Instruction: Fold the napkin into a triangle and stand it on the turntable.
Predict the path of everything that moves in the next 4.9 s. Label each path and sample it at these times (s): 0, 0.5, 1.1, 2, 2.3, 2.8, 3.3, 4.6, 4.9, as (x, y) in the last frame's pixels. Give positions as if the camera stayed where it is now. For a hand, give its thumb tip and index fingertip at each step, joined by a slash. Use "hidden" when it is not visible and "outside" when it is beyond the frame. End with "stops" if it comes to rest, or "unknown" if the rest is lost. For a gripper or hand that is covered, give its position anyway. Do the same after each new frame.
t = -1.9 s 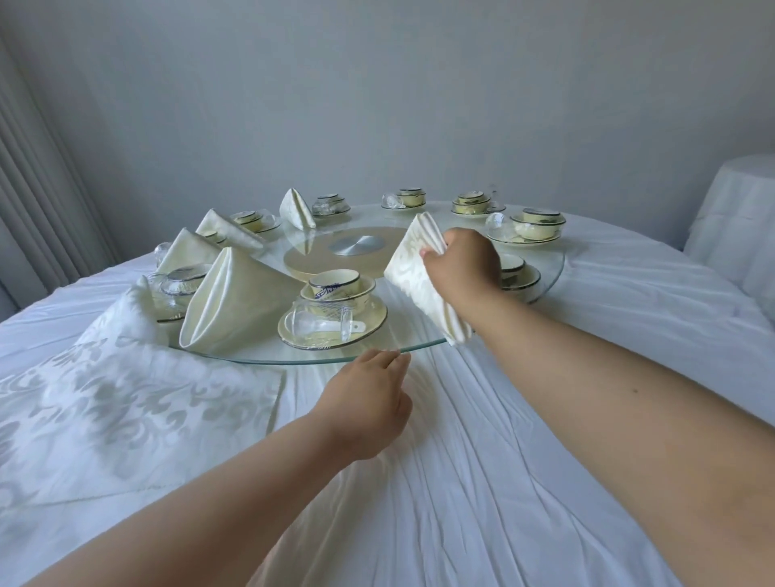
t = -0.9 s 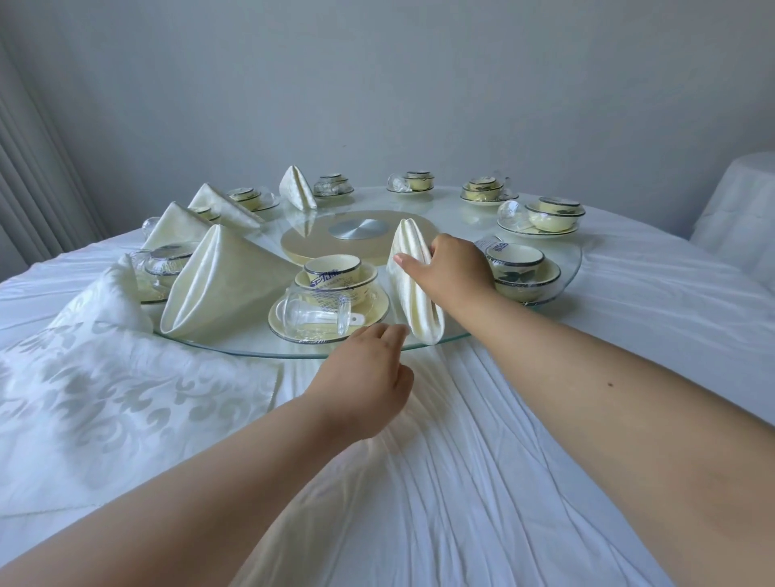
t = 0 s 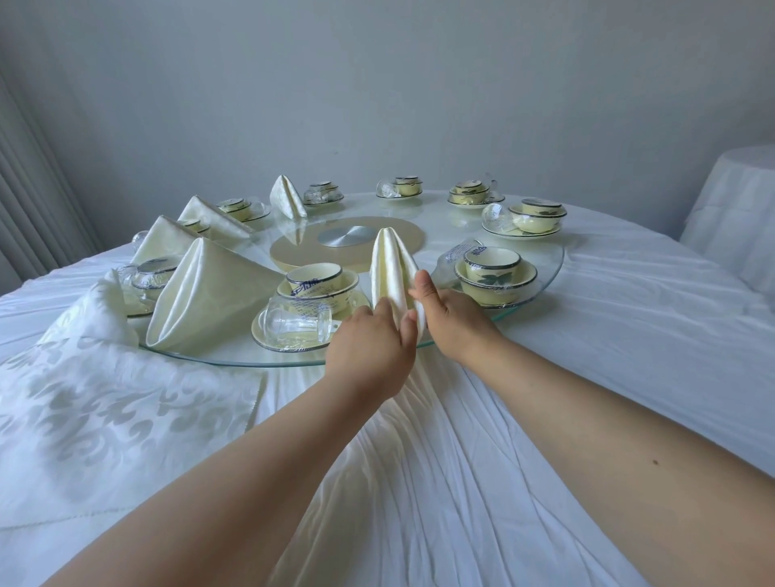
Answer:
cream damask napkin: (107, 433) (107, 433) (107, 433) outside outside outside outside (392, 563) (397, 567)
left hand: (411, 308)/(390, 315) (415, 303)/(391, 321) (394, 297)/(382, 337) (128, 539)/(124, 520) (140, 486)/(132, 473) (122, 454)/(103, 483) (165, 405)/(187, 450) (319, 463)/(354, 481) (276, 378)/(297, 392)
right hand: (418, 270)/(408, 314) (421, 269)/(412, 303) (415, 273)/(402, 297) (221, 390)/(241, 447) (214, 421)/(233, 459) (198, 449)/(226, 447) (173, 442)/(239, 440) (387, 379)/(410, 399) (395, 407)/(436, 420)

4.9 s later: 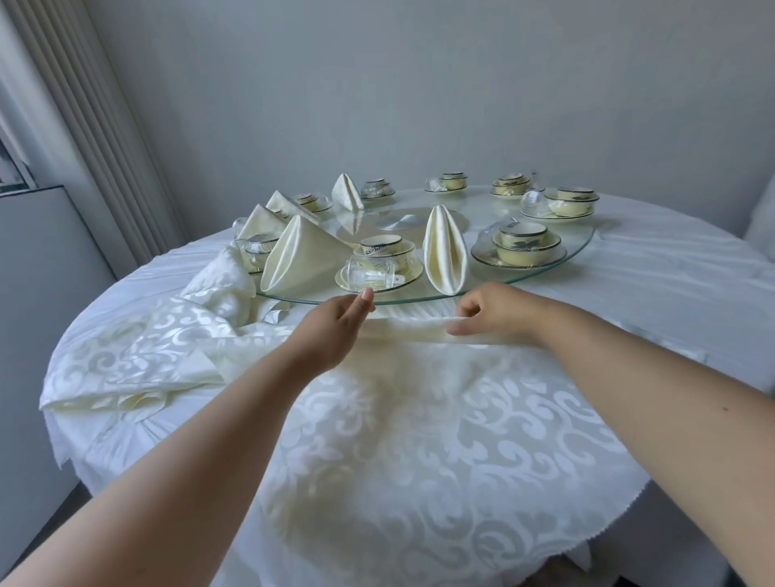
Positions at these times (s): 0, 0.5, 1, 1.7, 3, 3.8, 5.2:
cream damask napkin: (442, 430) (449, 445) (456, 453) (456, 412) (459, 418) (436, 391) (476, 416)
left hand: (369, 287)/(376, 308) (371, 328)/(358, 355) (372, 329)/(352, 361) (377, 273)/(369, 292) (378, 355)/(420, 419) (399, 394)/(392, 402) (425, 334)/(403, 334)
right hand: (443, 321)/(472, 329) (439, 345)/(462, 345) (438, 355)/(453, 360) (453, 255)/(464, 252) (436, 391)/(422, 375) (453, 339)/(450, 353) (485, 319)/(502, 320)

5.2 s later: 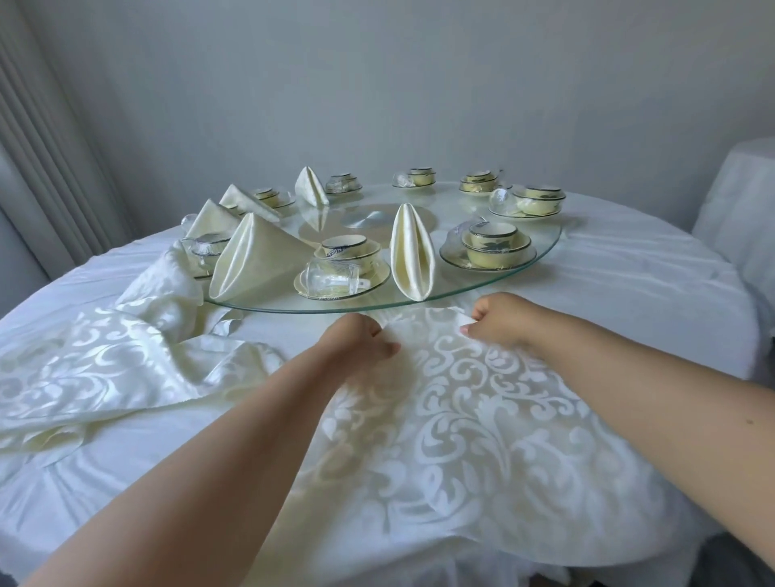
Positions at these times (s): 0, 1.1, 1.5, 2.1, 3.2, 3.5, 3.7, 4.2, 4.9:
cream damask napkin: (448, 436) (440, 431) (437, 433) (446, 415) (406, 423) (401, 423) (375, 426) (374, 423) (367, 431)
left hand: (393, 346)/(368, 347) (394, 317)/(369, 303) (379, 316)/(361, 330) (389, 351)/(403, 356) (310, 499)/(331, 419) (302, 486)/(317, 423) (202, 511)/(256, 449) (155, 440)/(213, 460) (64, 496)/(77, 467)
right hand: (457, 326)/(474, 327) (452, 309)/(462, 296) (454, 304)/(462, 288) (446, 290)/(449, 282) (428, 460)/(425, 388) outside/(307, 438) outside/(323, 446) (210, 531)/(220, 525) (212, 500)/(210, 482)

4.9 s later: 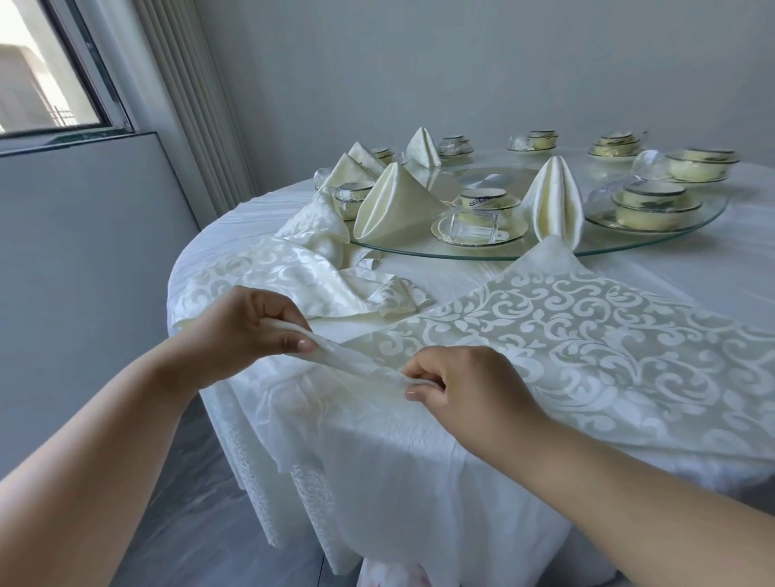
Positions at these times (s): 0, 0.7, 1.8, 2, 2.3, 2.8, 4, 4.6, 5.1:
cream damask napkin: (551, 345) (559, 381) (547, 376) (545, 372) (548, 369) (554, 355) (560, 384) (559, 376) (574, 373)
left hand: (325, 347)/(313, 336) (480, 258)/(453, 263) (501, 253)/(485, 258) (531, 256)/(497, 257) (536, 266)/(510, 259) (512, 278)/(489, 278) (510, 291)/(485, 291) (511, 288)/(480, 274) (518, 320)/(525, 304)
right hand: (404, 382)/(399, 370) (564, 355)/(525, 345) (552, 352)/(532, 326) (567, 341)/(573, 387) (553, 370)/(568, 320) (541, 420)/(535, 331) (575, 428)/(539, 385) (562, 417)/(502, 348) (556, 427)/(505, 352)

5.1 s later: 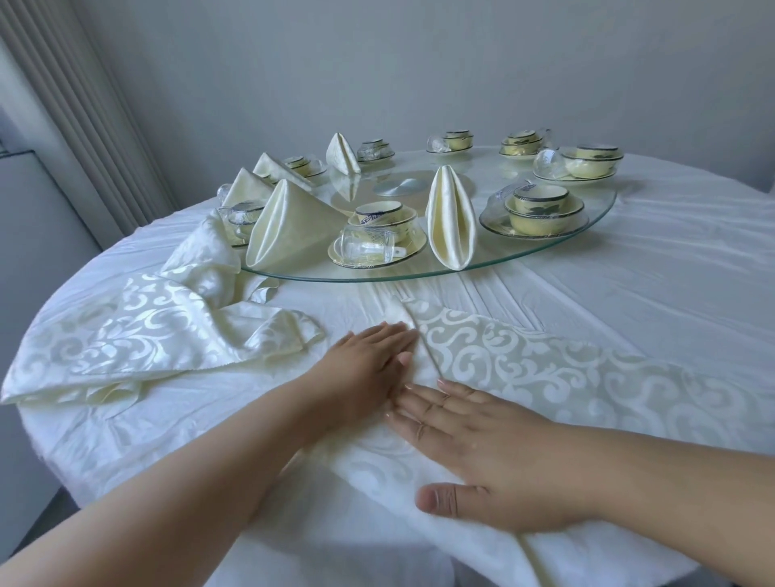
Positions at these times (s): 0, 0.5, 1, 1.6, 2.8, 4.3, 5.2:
cream damask napkin: (458, 411) (462, 416) (459, 431) (480, 436) (485, 428) (466, 414) (464, 420)
left hand: (407, 352)/(419, 329) (425, 348)/(416, 307) (377, 442)/(372, 363) (434, 379)/(442, 397) (430, 347)/(456, 375) (431, 302)/(447, 304) (408, 327)/(420, 316)
right hand: (415, 499)/(379, 401) (417, 524)/(383, 411) (421, 524)/(382, 413) (463, 486)/(421, 430) (539, 316)/(530, 334) (442, 300)/(453, 302) (434, 319)/(467, 310)

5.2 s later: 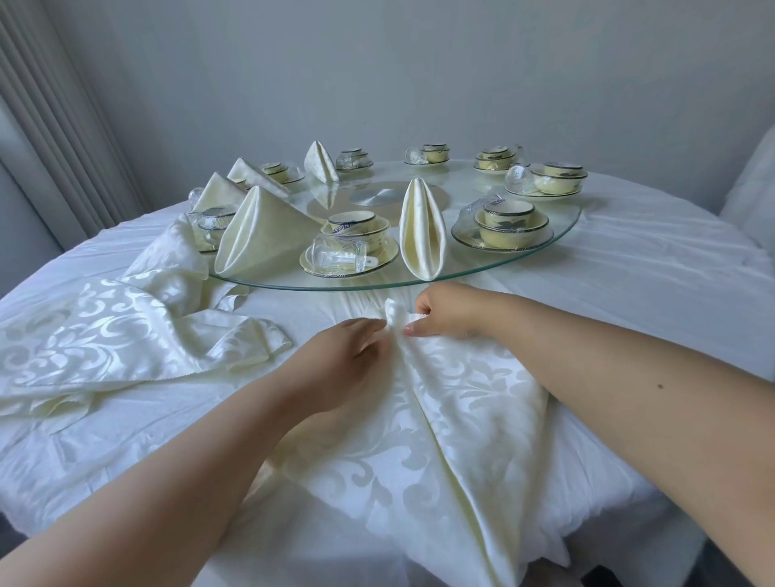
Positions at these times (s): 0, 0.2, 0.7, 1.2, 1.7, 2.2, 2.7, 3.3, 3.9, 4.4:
cream damask napkin: (430, 430) (430, 428) (425, 424) (425, 431) (416, 423) (416, 410) (392, 187) (393, 510) (399, 422) (395, 422)
left hand: (376, 337)/(388, 326) (396, 338)/(400, 307) (385, 341)/(403, 327) (386, 339)/(401, 327) (376, 340)/(338, 334) (382, 328)/(366, 321) (384, 60)/(337, 59) (367, 326)/(435, 391) (362, 391)/(356, 432) (360, 384)/(323, 420)
right hand: (403, 328)/(435, 320) (400, 331)/(431, 325) (431, 506)/(368, 435) (419, 372)/(405, 373) (377, 321)/(423, 318) (372, 298)/(385, 292) (377, 22)/(409, 45) (465, 507)/(473, 493) (378, 368)/(400, 362) (372, 361)/(391, 352)

